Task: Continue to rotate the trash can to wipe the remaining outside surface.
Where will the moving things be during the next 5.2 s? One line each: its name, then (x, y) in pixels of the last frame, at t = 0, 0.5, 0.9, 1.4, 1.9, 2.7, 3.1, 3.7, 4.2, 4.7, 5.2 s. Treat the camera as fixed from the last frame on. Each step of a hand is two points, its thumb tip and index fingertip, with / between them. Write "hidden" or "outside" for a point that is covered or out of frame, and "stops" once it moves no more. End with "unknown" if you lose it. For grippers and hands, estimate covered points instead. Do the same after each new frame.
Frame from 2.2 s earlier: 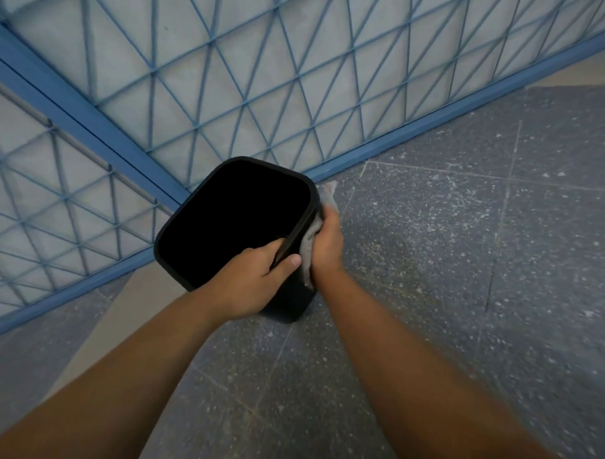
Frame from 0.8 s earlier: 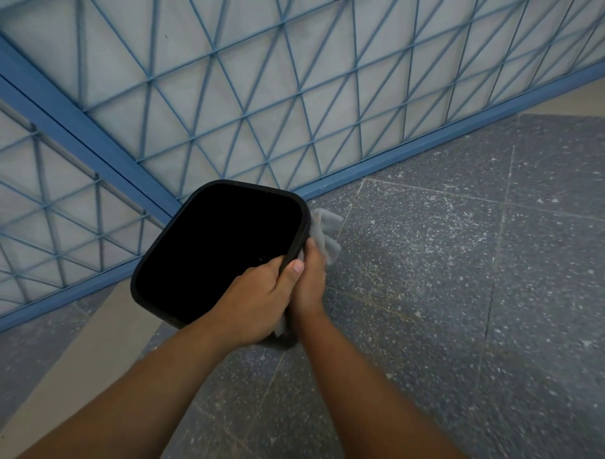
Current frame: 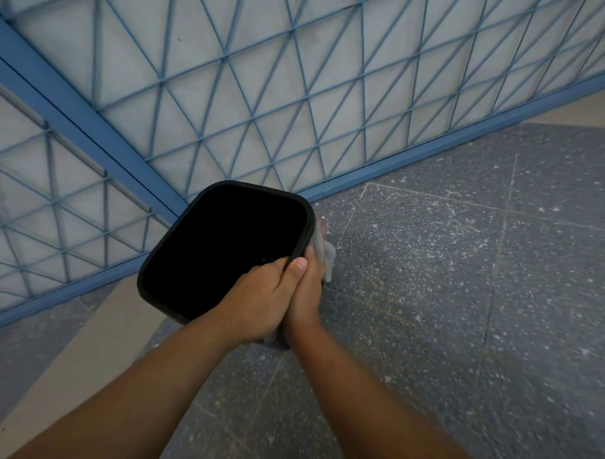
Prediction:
black trash can: (230, 257) (229, 257) (229, 256) (229, 256) (231, 255) (229, 255) (253, 249) (260, 253) (274, 249) (279, 241) (275, 240)
gray rag: (322, 254) (323, 252) (319, 257) (316, 255) (320, 259) (307, 310) (326, 305) (328, 271) (331, 290) (337, 303) (358, 320)
left hand: (301, 257)/(307, 255) (301, 257)/(309, 259) (301, 256)/(310, 257) (302, 254)/(312, 259) (300, 254)/(307, 284) (302, 252)/(293, 281) (293, 192)/(298, 222) (194, 240)/(170, 234) (194, 246)/(197, 264) (194, 234)/(202, 224) (192, 231)/(199, 224)
right hand: (305, 245)/(296, 227) (292, 251)/(307, 239) (299, 248)/(296, 229) (318, 238)/(306, 227) (286, 267)/(294, 253) (307, 295)/(301, 284) (348, 278)/(324, 273) (335, 225)/(321, 238) (338, 249)/(330, 246) (346, 258)/(331, 277) (366, 288)/(353, 303)

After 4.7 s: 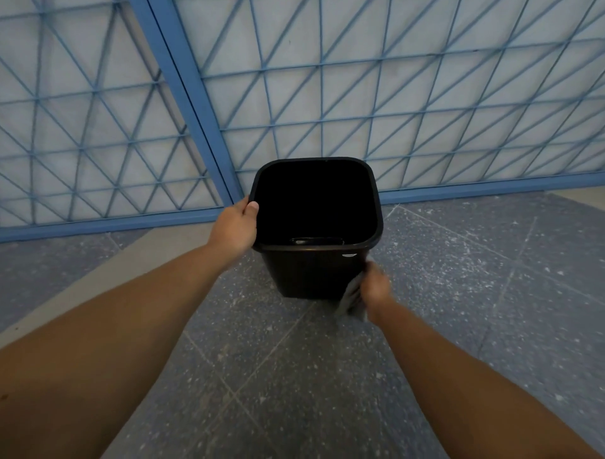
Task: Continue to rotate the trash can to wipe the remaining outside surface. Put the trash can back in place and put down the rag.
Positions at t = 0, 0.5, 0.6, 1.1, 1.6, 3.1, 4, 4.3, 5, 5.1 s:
black trash can: (317, 228) (313, 226) (312, 226) (319, 226) (343, 200) (352, 190) stops
gray rag: (352, 296) (368, 315) (384, 300) (393, 259) (408, 224) (270, 248) (201, 233) (221, 246) (241, 234) (246, 238)
left hand: (253, 200)/(257, 194) (251, 197)/(254, 194) (251, 196)/(255, 194) (255, 197)/(262, 220) (284, 173)/(293, 197) (255, 247)/(267, 240) (190, 213)/(224, 228) (221, 243)/(231, 237) (237, 240)/(236, 220) (240, 245)/(241, 222)
right hand: (370, 259)/(352, 272) (381, 290)/(368, 299) (405, 279)/(393, 283) (387, 207)/(383, 230) (408, 182)/(401, 200) (244, 243)/(247, 225) (204, 249)/(204, 232) (231, 237)/(238, 223) (248, 232)/(256, 219) (251, 238)/(260, 221)

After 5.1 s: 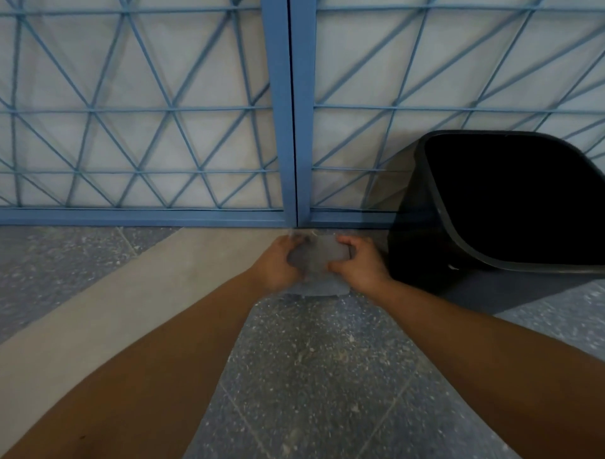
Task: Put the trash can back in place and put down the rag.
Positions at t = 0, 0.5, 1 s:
gray rag: (317, 265) (314, 271) (319, 283)
left hand: (308, 273)/(306, 238) (300, 278)/(296, 243) (347, 217)/(348, 171)
right hand: (324, 266)/(334, 240) (331, 273)/(339, 251) (341, 261)/(334, 228)

